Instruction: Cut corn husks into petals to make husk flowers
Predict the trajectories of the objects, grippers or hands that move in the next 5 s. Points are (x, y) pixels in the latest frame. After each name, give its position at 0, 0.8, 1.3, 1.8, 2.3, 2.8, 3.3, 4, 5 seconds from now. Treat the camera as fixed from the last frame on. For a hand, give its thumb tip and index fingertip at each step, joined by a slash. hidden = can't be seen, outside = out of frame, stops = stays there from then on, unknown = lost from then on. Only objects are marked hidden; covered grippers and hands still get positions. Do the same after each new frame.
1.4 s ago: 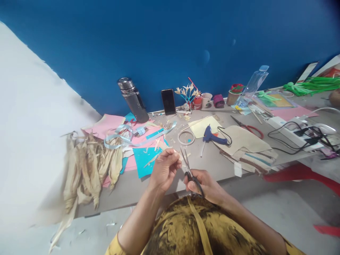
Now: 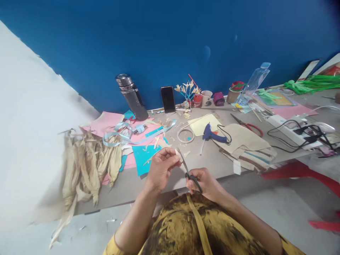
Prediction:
black-handled scissors: (188, 173) (190, 171) (190, 171) (191, 171) (191, 172) (191, 172) (191, 172) (192, 171) (183, 159)
small corn husk piece: (177, 153) (180, 157) (181, 157) (182, 157) (183, 158) (182, 158) (183, 160) (186, 162) (163, 141)
left hand: (180, 158)/(175, 155) (180, 159)/(178, 152) (182, 160)/(177, 153) (183, 160)/(178, 154) (184, 160)/(179, 155) (183, 162)/(178, 152) (184, 161)/(178, 151) (187, 160)/(181, 153) (164, 142)/(160, 140)
right hand: (184, 185)/(190, 190) (192, 179)/(193, 190) (190, 180)/(193, 190) (188, 181)/(193, 189) (189, 182)/(193, 189) (190, 183)/(193, 189) (187, 182)/(193, 188) (187, 180)/(195, 187) (174, 169)/(180, 171)

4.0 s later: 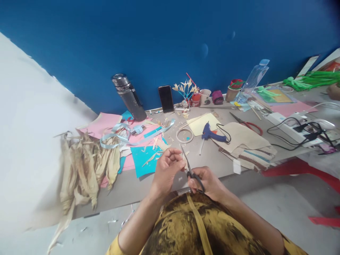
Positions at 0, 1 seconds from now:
black-handled scissors: (191, 172) (182, 160)
small corn husk piece: (184, 163) (161, 142)
left hand: (185, 161)/(179, 154) (162, 144)/(158, 141)
right hand: (186, 182)/(194, 189) (173, 170)/(179, 172)

